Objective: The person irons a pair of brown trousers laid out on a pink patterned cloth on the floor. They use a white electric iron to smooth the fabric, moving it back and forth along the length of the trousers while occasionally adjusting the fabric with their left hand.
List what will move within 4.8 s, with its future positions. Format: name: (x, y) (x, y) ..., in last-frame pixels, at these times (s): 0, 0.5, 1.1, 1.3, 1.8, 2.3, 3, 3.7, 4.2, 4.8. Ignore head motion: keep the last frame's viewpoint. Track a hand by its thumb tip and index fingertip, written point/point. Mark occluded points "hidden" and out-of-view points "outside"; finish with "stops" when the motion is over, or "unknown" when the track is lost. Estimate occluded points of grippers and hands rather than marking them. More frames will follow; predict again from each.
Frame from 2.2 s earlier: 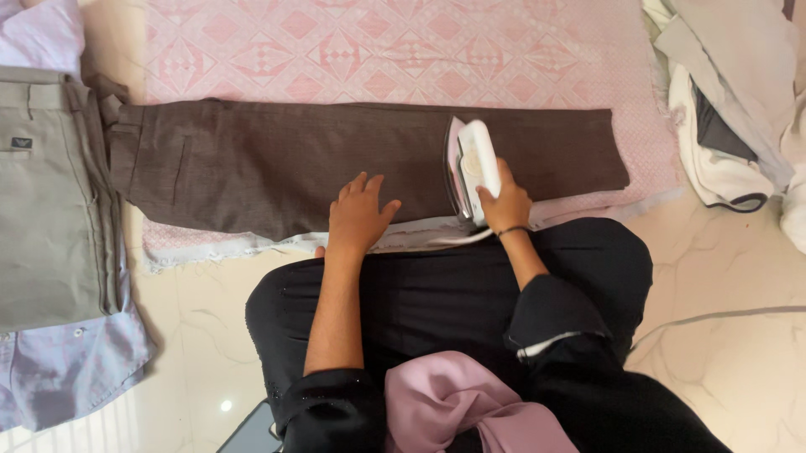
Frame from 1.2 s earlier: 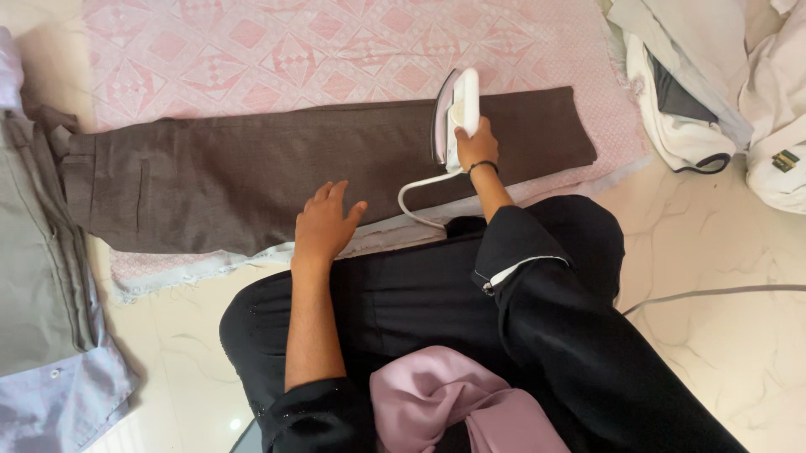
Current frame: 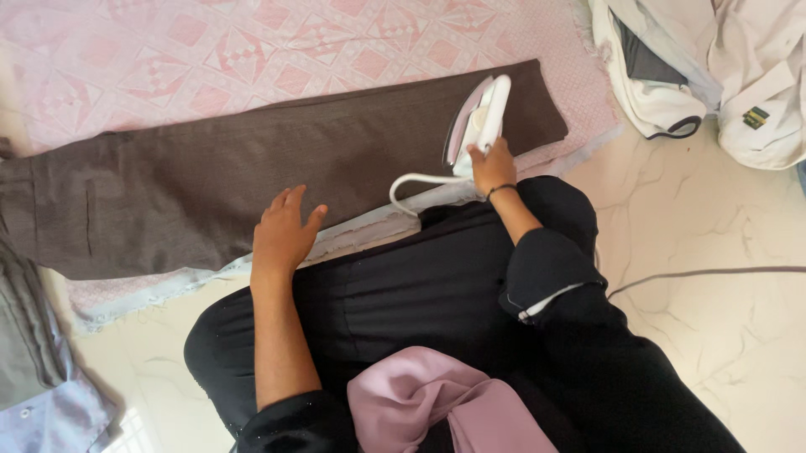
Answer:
white electric iron: (477, 125) (511, 129) (502, 125) (468, 127) (409, 165) (368, 159) (284, 226) (213, 270) (155, 238) (62, 216)
left hand: (323, 208)/(298, 187) (321, 210)/(296, 189) (319, 209)/(294, 188) (318, 210)/(295, 189) (309, 205)/(284, 186) (245, 189)/(218, 181) (68, 232)/(59, 221) outside/(3, 271) outside/(5, 277) (14, 284)/(27, 262)
right hand: (470, 147)/(492, 145) (505, 151)/(526, 144) (502, 150)/(518, 138) (475, 155)/(495, 129) (429, 188)/(438, 154) (399, 180)/(407, 141) (348, 233)/(337, 192) (303, 257)/(287, 220) (256, 226)/(246, 190) (173, 194)/(162, 155)

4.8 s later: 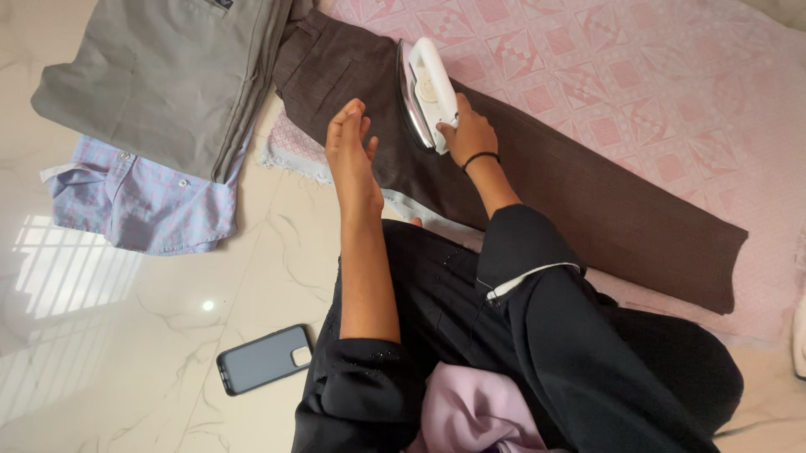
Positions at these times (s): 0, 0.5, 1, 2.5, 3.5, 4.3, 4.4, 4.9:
white electric iron: (427, 94) (476, 210) (519, 155) (654, 201) (654, 201) (648, 215) (627, 205) (663, 263)
left hand: (351, 112)/(357, 101) (375, 116)/(383, 106) (505, 205)/(491, 175) outside outside outside outside/(678, 438) (537, 204)/(529, 184)
right hand: (439, 125)/(457, 93) (480, 252)/(503, 222) (505, 189)/(526, 187) (552, 145)/(573, 122) (698, 158)/(687, 147) (581, 195)/(622, 162) (584, 202)/(603, 157) (621, 239)/(646, 203)

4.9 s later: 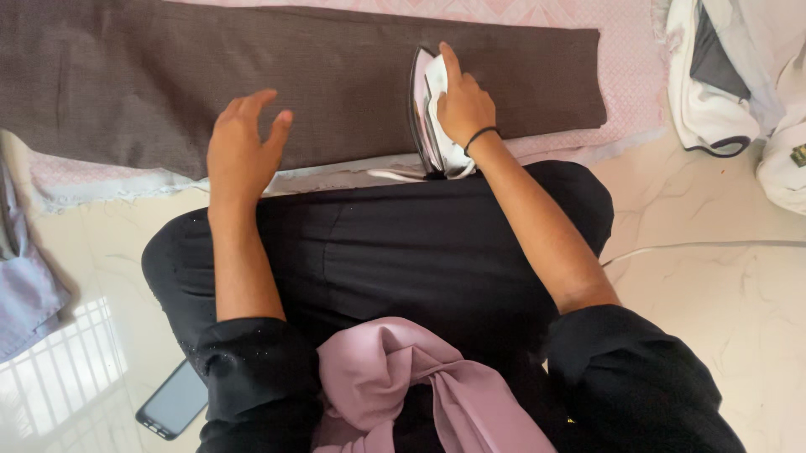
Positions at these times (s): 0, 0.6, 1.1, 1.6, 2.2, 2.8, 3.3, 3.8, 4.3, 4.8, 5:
white electric iron: (437, 112) (548, 74) (551, 70) (525, 80) (491, 81) (539, 87) (483, 83) (419, 83) (366, 72) (289, 65) (276, 95)
left hand: (286, 109)/(270, 88) (263, 123)/(244, 106) (261, 125)/(244, 105) (285, 129)/(271, 109) (536, 106)/(531, 96) (517, 112)/(513, 101) (38, 48)/(60, 48) (36, 42)/(56, 57) (13, 52)/(37, 75) outside outside
right hand: (444, 96)/(446, 43) (553, 68)/(575, 23) (559, 48)/(578, 43) (532, 62)/(553, 53) (494, 80)/(514, 72) (545, 69)/(562, 63) (493, 67)/(513, 59) (444, 65)/(463, 54) (403, 45)/(420, 30) (340, 40)/(353, 23) (335, 82)/(348, 64)

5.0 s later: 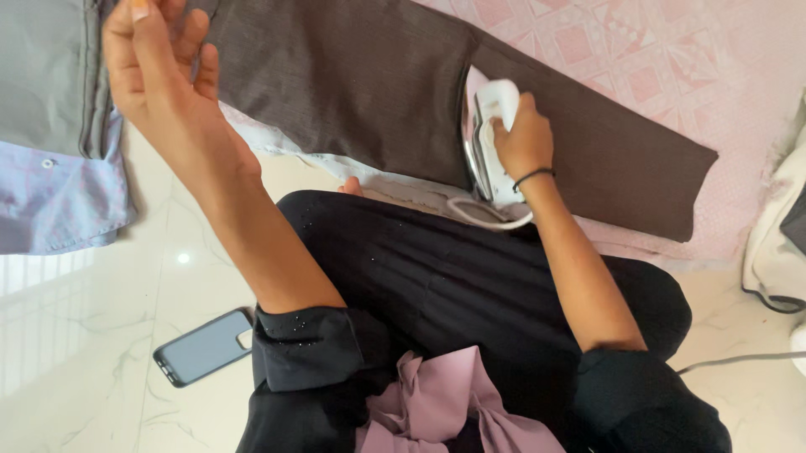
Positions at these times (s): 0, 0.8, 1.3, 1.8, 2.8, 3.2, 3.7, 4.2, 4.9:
white electric iron: (492, 136) (417, 136) (390, 151) (347, 38) (463, 115) (497, 87) (504, 184) (577, 111) (639, 153)
left hand: (138, 15)/(158, 8) (130, 28)/(148, 14) (135, 30)/(145, 12) (159, 30)/(175, 12) (341, 22)/(345, 13) (371, 36)/(363, 19) (395, 50)/(380, 32) (411, 81)/(390, 53) (410, 116)/(392, 83)
right hand: (495, 119)/(515, 108) (419, 124)/(437, 115) (396, 143)/(415, 133) (348, 12)/outside (477, 95)/(492, 83) (515, 61)/(531, 46) (522, 172)/(538, 164) (598, 92)/(620, 80) (666, 135)/(688, 135)

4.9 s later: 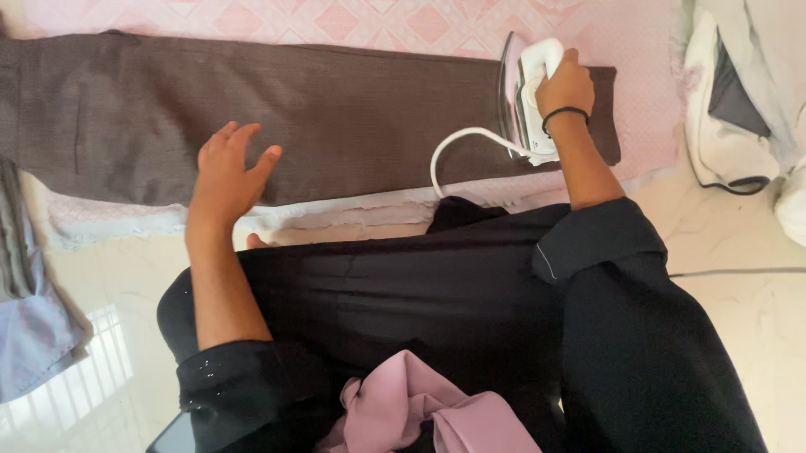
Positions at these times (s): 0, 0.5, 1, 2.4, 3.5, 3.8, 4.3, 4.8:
white electric iron: (530, 99) (593, 122) (528, 151) (337, 198) (260, 154) (260, 162) (262, 166) (270, 144)
left hand: (277, 154)/(254, 129) (256, 150)/(230, 124) (258, 150)/(228, 121) outside (276, 401)/(287, 350) outside/(212, 396) (187, 374)/(206, 331) (119, 305)/(138, 272)
right hand: (545, 74)/(564, 66) (615, 101)/(636, 93) (533, 135)/(556, 127) (347, 189)/(358, 174) (255, 132)/(263, 114) (254, 139)/(264, 124) (257, 146)/(266, 129) (266, 121)/(272, 103)

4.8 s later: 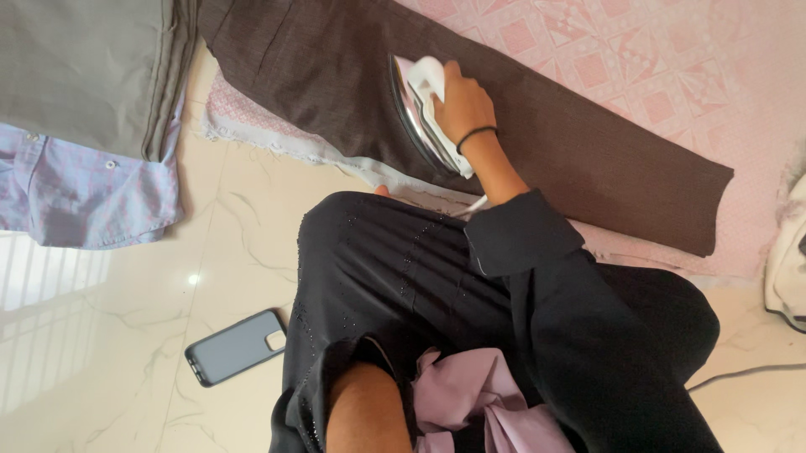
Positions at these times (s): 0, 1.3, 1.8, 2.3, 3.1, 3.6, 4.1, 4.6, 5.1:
white electric iron: (427, 115) (508, 166) (513, 116) (546, 131) (578, 173) (579, 151) (607, 197) (651, 207) (663, 184)
left hand: (359, 198)/(369, 177) (583, 231)/(549, 169) (644, 273)/(625, 258) outside outside outside outside (594, 285)/(594, 254) (449, 137)/(418, 115)
right hand: (434, 93)/(448, 80) (515, 159)/(532, 146) (532, 91)/(551, 78) (576, 105)/(588, 96) (590, 156)/(612, 149) (593, 131)/(612, 130) (619, 179)/(642, 175) (646, 211)/(715, 182) (666, 175)/(739, 166)

